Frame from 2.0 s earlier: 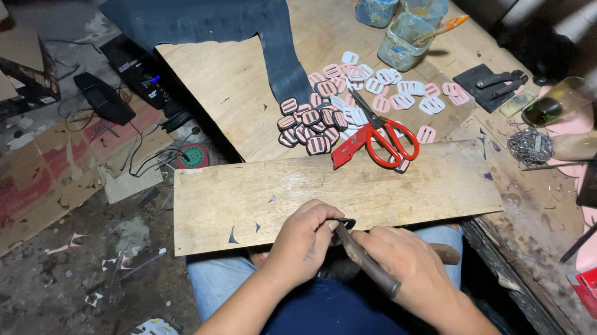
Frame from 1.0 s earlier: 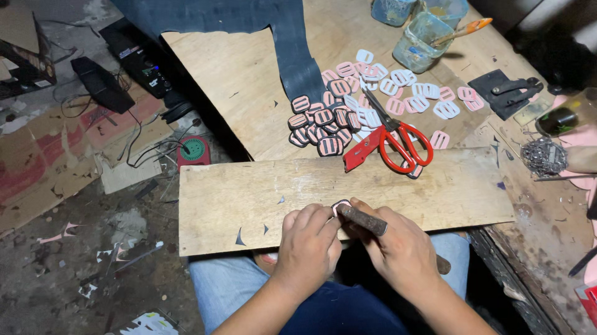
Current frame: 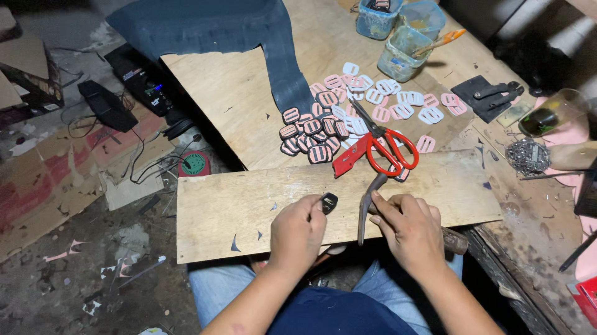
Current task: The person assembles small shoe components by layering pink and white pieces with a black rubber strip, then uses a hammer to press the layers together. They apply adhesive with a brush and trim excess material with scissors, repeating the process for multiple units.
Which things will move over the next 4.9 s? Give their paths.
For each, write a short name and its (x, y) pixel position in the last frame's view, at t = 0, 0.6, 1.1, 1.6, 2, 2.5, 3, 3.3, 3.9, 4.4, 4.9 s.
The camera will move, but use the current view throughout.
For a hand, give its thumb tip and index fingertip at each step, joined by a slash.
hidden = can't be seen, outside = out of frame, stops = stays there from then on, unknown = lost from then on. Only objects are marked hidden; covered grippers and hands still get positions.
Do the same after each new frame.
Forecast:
wooden-handled metal hammer: (401, 221) (302, 187) stops
black and pink buckle piece: (328, 202) (409, 203) (323, 243) (270, 229) (241, 211) (230, 207) (215, 189) (224, 195) (223, 193) (227, 170) (231, 159)
left hand: (323, 212)/(323, 204) (404, 203)/(406, 204) (322, 244)/(322, 242) (268, 230)/(268, 230) (240, 210)/(241, 208) (230, 209)/(232, 208) (215, 191)/(218, 189) (223, 194)/(226, 190) (222, 193)/(225, 190) (224, 171)/(225, 170) (228, 159)/(231, 157)
right hand: (377, 222)/(375, 198) (426, 210)/(426, 205) (328, 245)/(329, 245) (272, 231)/(274, 231) (246, 215)/(248, 213) (234, 211)/(235, 207) (217, 192)/(216, 190) (225, 199)/(225, 196) (224, 196)/(224, 193) (228, 173)/(229, 169) (236, 159)/(237, 154)

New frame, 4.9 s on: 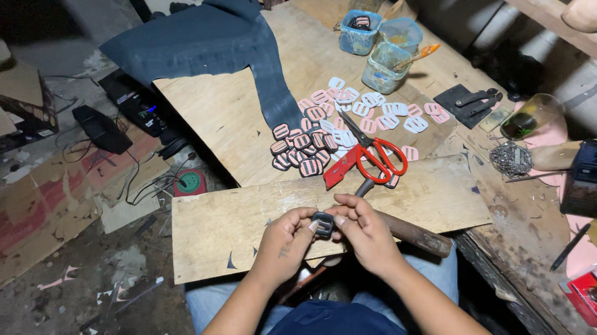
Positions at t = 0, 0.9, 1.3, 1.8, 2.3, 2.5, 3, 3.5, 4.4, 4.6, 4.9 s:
black and pink buckle piece: (322, 224) (262, 237) (247, 255) (293, 292) (282, 205) (280, 157) (257, 113) (240, 121) (225, 150) (220, 148) (219, 185)
left hand: (315, 226)/(320, 218) (254, 234)/(266, 227) (247, 258)/(249, 239) (290, 297)/(292, 277) (283, 208)/(285, 194) (281, 157)/(281, 147) (254, 114)/(255, 103) (240, 117)/(242, 109) (224, 151)/(225, 143) (221, 146)/(223, 138) (219, 183)/(223, 173)
right hand: (341, 221)/(337, 201) (268, 247)/(269, 237) (266, 261)/(258, 253) (304, 297)/(305, 289) (352, 163)/(357, 147) (367, 57)/(384, 4) outside (265, 37)/(277, 30) (268, 68)/(275, 45) (267, 53)/(274, 36) (266, 152)/(266, 131)

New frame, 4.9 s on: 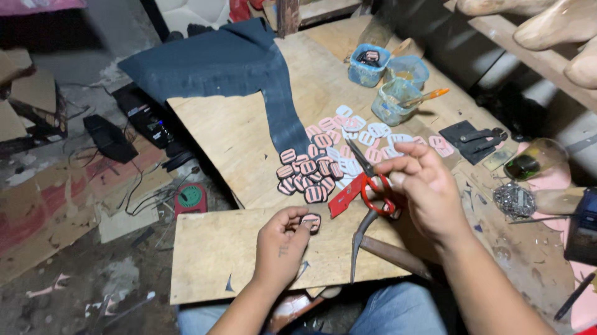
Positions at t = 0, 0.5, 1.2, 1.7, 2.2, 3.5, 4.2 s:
black and pink buckle piece: (310, 222) outside outside outside outside outside outside
left hand: (312, 219)/(313, 204) outside outside outside outside outside outside
right hand: (397, 178)/(396, 146) outside outside outside outside outside outside

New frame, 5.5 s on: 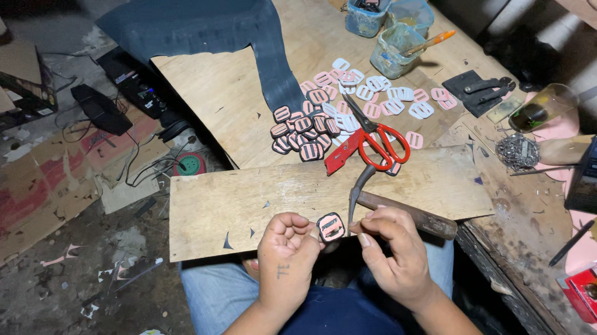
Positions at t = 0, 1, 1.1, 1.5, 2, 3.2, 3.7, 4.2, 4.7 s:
black and pink buckle piece: (330, 227) (346, 239) (341, 237) (328, 237) (324, 236) (327, 242) (321, 249) (432, 144) (437, 140)
left hand: (316, 231)/(307, 221) (331, 236)/(332, 228) (326, 234)/(327, 227) (319, 239)/(315, 230) (312, 240)/(305, 227) (316, 245)/(312, 232) (311, 252)/(309, 235) (305, 208)/(300, 202) (311, 188)/(306, 184)
right hand: (363, 238)/(367, 224) (350, 262)/(369, 219) (349, 259)/(367, 226) (338, 258)/(343, 236) (355, 251)/(362, 214) (346, 255)/(346, 234) (333, 281)/(331, 238) (418, 172)/(441, 134) (460, 140)/(469, 121)

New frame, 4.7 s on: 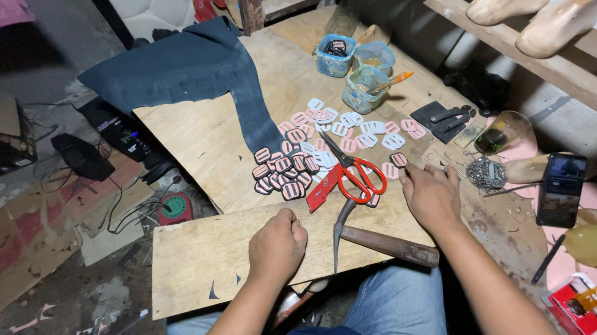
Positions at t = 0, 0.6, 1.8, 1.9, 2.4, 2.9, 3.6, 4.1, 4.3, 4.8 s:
wooden-handled metal hammer: (373, 240) (373, 240) (373, 240) (373, 240) (373, 240) (373, 240) (373, 240) outside outside outside
black and pink buckle piece: (371, 199) (371, 203) (398, 281) (398, 300) outside (320, 329) (312, 321) (323, 328) (318, 324) (332, 331)
left hand: (296, 224)/(293, 221) (293, 226)/(288, 225) (317, 311)/(308, 299) outside/(351, 334) outside outside outside outside outside outside
right hand: (404, 178)/(409, 164) (377, 209)/(383, 196) outside outside outside outside outside outside/(417, 328) outside outside

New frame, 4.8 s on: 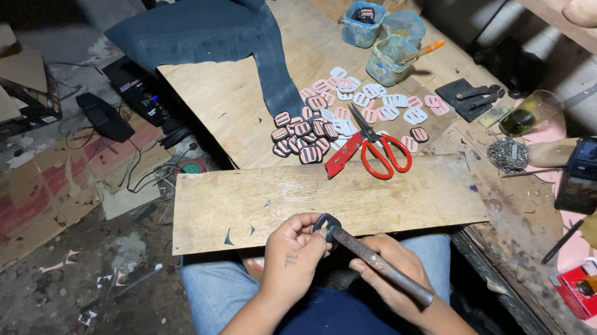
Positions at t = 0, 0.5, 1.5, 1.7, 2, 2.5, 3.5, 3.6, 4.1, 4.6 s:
wooden-handled metal hammer: (384, 266) (375, 263) (364, 215) (355, 210) (335, 206) (338, 205) (342, 203) (338, 202) (327, 193) (357, 195)
black and pink buckle piece: (326, 227) (325, 227) (308, 205) (307, 204) (303, 204) (300, 197) (300, 193) (299, 193) (300, 199) (302, 198)
left hand: (323, 232)/(323, 218) (318, 236)/(322, 223) (301, 213)/(305, 202) (308, 215)/(306, 204) (305, 217)/(304, 207) (302, 212)/(296, 208) (303, 209)/(294, 188) (302, 208)/(293, 187) (301, 213)/(291, 192) (299, 206)/(294, 191)
right hand: (356, 266)/(359, 250) (347, 265)/(354, 252) (361, 229)/(358, 205) (353, 223)/(351, 210) (334, 220)/(331, 203) (335, 223)/(337, 214) (338, 216)/(332, 193) (334, 217)/(327, 192) (324, 208)/(316, 186) (357, 215)/(362, 186)

